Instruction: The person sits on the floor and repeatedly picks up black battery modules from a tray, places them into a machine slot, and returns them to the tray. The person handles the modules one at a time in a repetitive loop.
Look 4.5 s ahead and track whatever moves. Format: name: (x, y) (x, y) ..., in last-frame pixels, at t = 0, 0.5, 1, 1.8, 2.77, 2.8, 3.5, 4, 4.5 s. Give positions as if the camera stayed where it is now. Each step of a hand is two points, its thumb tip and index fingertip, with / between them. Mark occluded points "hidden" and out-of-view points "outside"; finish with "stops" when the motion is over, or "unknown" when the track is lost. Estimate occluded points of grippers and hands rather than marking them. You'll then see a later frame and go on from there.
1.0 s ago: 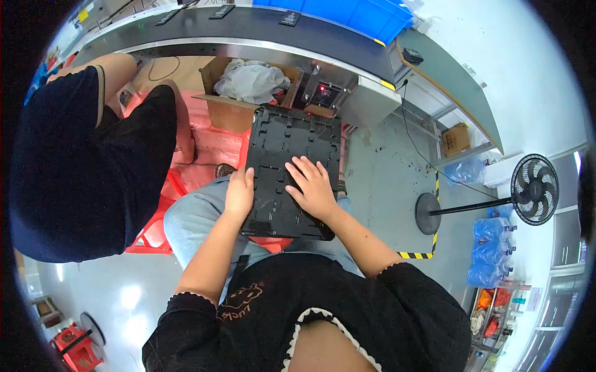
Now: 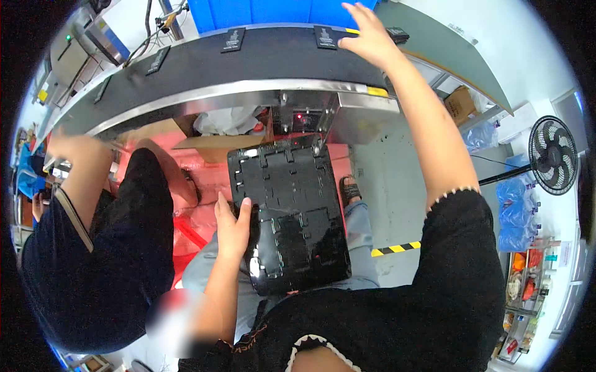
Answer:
black battery module: (325, 37) (347, 49) (317, 181) (311, 181) stops
black battery module: (233, 39) (233, 39) (233, 39) (402, 73) (278, 182) (277, 182) (286, 179) stops
black battery module: (158, 60) (158, 60) (158, 60) (287, 45) (252, 192) (253, 192) (261, 193) (256, 178) (258, 181)
black battery module: (101, 89) (101, 89) (101, 89) (101, 89) (101, 89) (101, 89) (338, 42) (372, 45) (378, 159)
left hand: (248, 203)/(222, 193) (243, 211)/(227, 186) (257, 195)/(235, 172) (289, 54)/(294, 27) (258, 210)/(256, 164) (257, 212)/(254, 168) (258, 214)/(270, 172) (249, 203)/(265, 179) (315, 52)/(318, 26)
right hand: (346, 32)/(349, 8) (352, 57)/(348, 31) (327, 200)/(319, 169) (400, 50)/(396, 53) (282, 186)/(275, 161) (280, 184)/(271, 159) (320, 29)/(350, 29) (367, 42)/(373, 50) (380, 157)/(367, 155)

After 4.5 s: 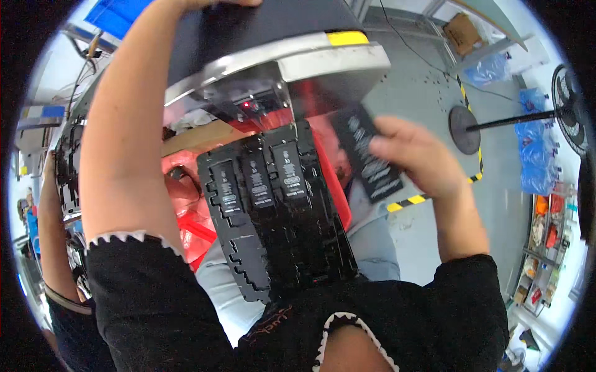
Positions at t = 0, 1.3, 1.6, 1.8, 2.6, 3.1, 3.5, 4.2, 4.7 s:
black battery module: (366, 153) (312, 245) (312, 245) (312, 245) hidden hidden hidden hidden hidden
black battery module: (55, 153) (55, 153) outside (300, 36) (284, 212) hidden hidden hidden hidden
black battery module: hidden (75, 118) (75, 118) (75, 118) (75, 118) (75, 118) (75, 118) (75, 118) (404, 29)
black molded plastic tray: (47, 276) (47, 276) (47, 276) (163, 84) (197, 196) (258, 253) (281, 211) stops
left hand: (257, 4)/outside (265, 273)/(261, 243) (237, 229)/(221, 198) (149, 95)/(169, 85) (145, 265)/(149, 251) (208, 251)/(202, 236) (235, 233)/(236, 219) (182, 42)/outside (232, 7)/outside
right hand: (374, 139)/(356, 133) outside outside outside (281, 238)/(304, 237) (318, 199)/(318, 205) (317, 178)/(322, 174) outside outside/(363, 14)

